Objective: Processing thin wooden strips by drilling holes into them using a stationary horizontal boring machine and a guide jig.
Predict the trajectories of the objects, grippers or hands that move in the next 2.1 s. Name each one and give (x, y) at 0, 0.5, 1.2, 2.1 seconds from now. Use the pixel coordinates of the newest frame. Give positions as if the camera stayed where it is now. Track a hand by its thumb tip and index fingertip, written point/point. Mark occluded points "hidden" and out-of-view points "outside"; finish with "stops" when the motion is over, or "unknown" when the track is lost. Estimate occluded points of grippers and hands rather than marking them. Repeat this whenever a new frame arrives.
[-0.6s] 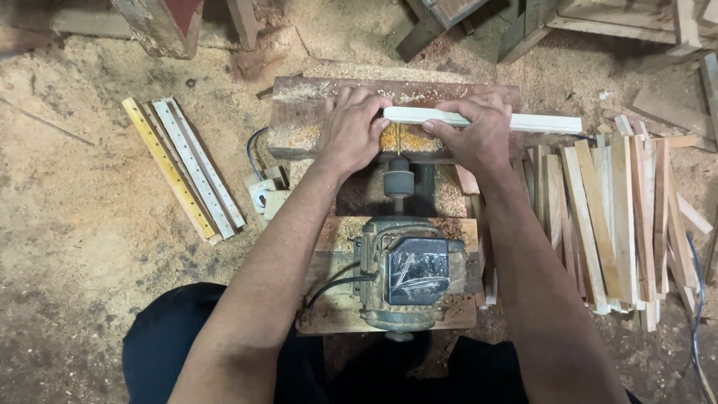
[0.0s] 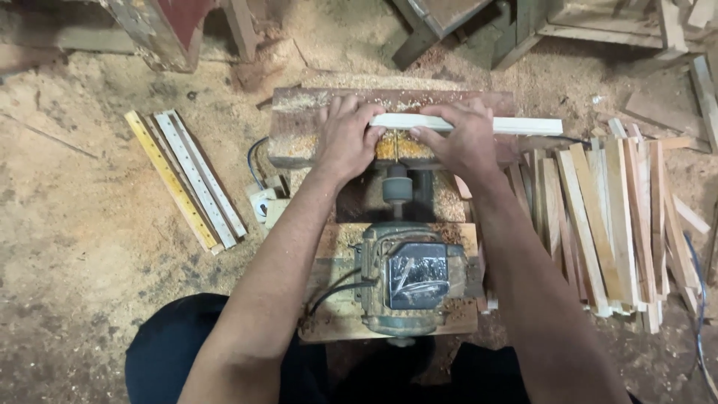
pale wooden strip: (464, 123) (461, 124) (447, 119) (440, 122)
left hand: (383, 131)/(382, 115) (380, 130)/(376, 118) (369, 125)/(369, 119) (374, 127)/(375, 118)
right hand: (414, 133)/(422, 112) (416, 133)/(428, 112) stops

